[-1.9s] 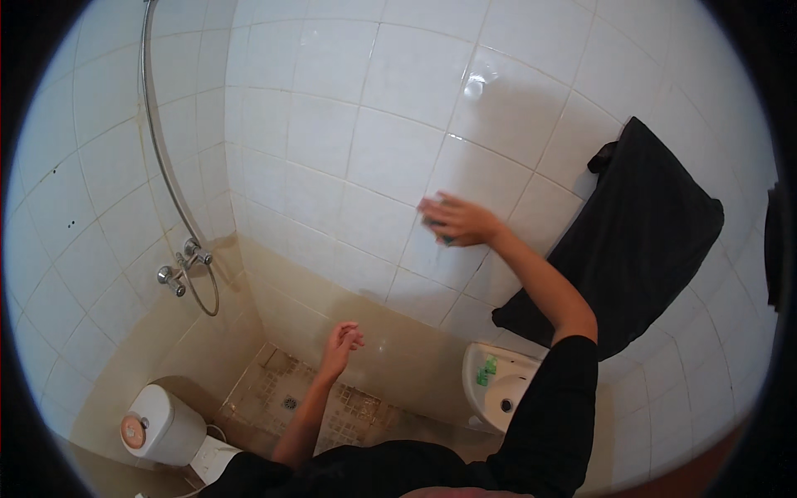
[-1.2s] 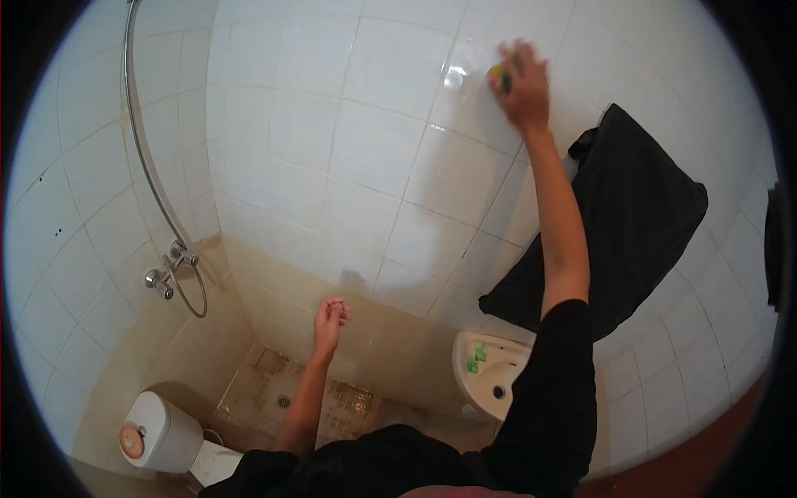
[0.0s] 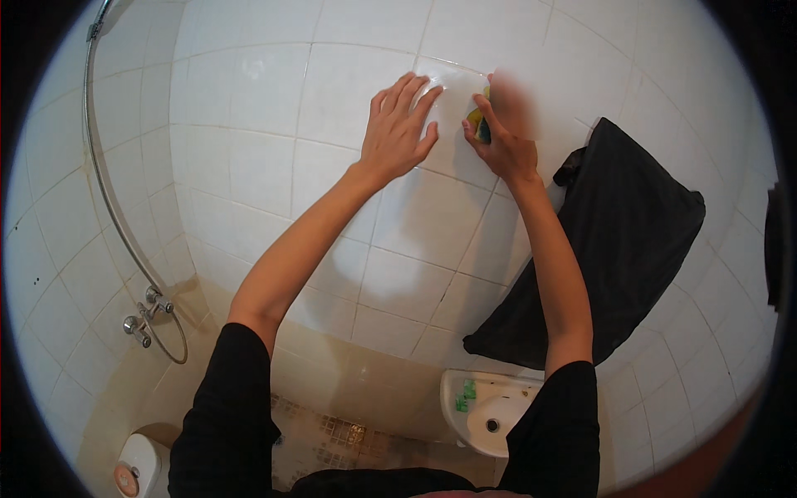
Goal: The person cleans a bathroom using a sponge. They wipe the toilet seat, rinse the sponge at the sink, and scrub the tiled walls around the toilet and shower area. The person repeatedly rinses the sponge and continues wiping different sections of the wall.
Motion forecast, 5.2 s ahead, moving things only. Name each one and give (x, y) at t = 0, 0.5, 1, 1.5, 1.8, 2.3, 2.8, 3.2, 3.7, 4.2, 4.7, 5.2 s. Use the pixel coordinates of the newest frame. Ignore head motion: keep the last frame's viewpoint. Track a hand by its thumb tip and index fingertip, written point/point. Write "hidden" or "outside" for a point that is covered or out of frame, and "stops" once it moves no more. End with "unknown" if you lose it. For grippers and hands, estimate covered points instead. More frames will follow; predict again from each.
yellow and green sponge: (481, 120) (458, 125) (450, 228) (438, 286) (464, 255) (457, 227) (368, 264) (275, 207) (243, 135) (235, 77) outside outside
left hand: (434, 125)/(440, 91) (436, 110)/(445, 74) (431, 111)/(437, 75) (422, 207)/(424, 172) (373, 302)/(382, 284) (335, 313)/(326, 287) (271, 281)/(259, 260) (256, 202)/(240, 181) (249, 218)/(232, 202) (240, 229)/(224, 209) (281, 173)/(272, 138) (389, 44)/(380, 6)
right hand: (468, 122)/(475, 94) (452, 124)/(477, 89) (451, 221)/(456, 187) (436, 277)/(451, 252) (446, 253)/(477, 237) (433, 224)/(466, 200) (362, 262)/(350, 240) (287, 191)/(272, 165) (257, 130)/(246, 105) (235, 85)/(227, 60) (384, 3)/outside outside

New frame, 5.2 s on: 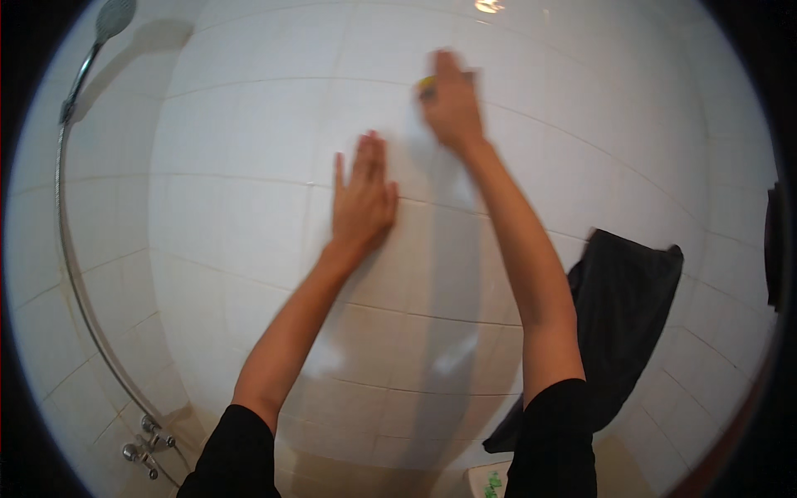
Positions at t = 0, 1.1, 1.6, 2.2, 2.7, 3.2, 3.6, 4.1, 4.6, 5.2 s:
yellow and green sponge: (430, 87) (460, 181) (493, 218) (539, 102) (593, 80) (604, 77) (613, 75) (603, 131) (649, 84) hidden
left hand: (392, 185)/(381, 141) (423, 236)/(412, 194) (465, 274)/(460, 234) (530, 163)/(528, 125) (573, 153)/(569, 117) (551, 177)/(547, 143) (563, 171)/(560, 134) (596, 156)/(593, 123) (629, 119)/(625, 88) (632, 135)/(627, 105)
right hand: (433, 84)/(451, 55) (456, 178)/(459, 135) (482, 222)/(493, 177) (535, 99)/(544, 75) (588, 71)/(598, 62) (508, 76)/(514, 49) (603, 73)/(613, 66) (596, 132)/(602, 102) (649, 81)/(651, 72) (619, 66)/(618, 57)

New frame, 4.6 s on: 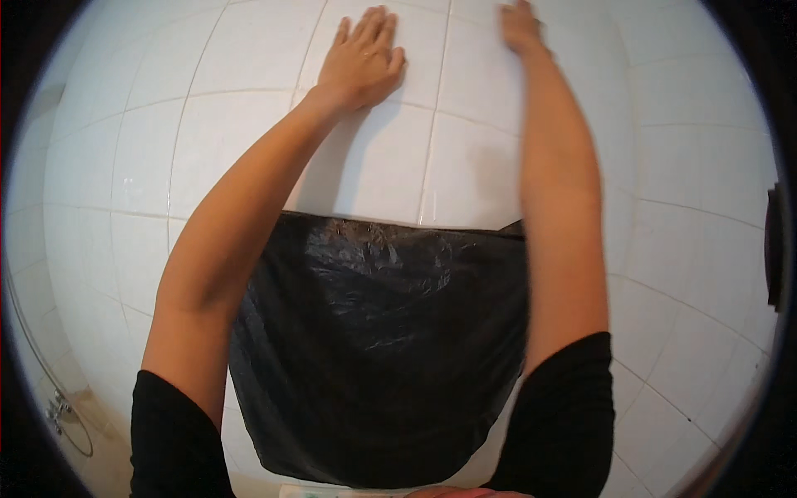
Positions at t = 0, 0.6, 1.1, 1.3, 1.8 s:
yellow and green sponge: (511, 10) hidden hidden hidden (531, 28)
left hand: (403, 42)/(390, 4) (413, 62)/(393, 23) (406, 78)/(391, 38) (404, 88)/(389, 47) (409, 83)/(397, 41)
right hand: (506, 4)/outside outside (487, 3)/outside (456, 11)/outside (512, 21)/(534, 19)

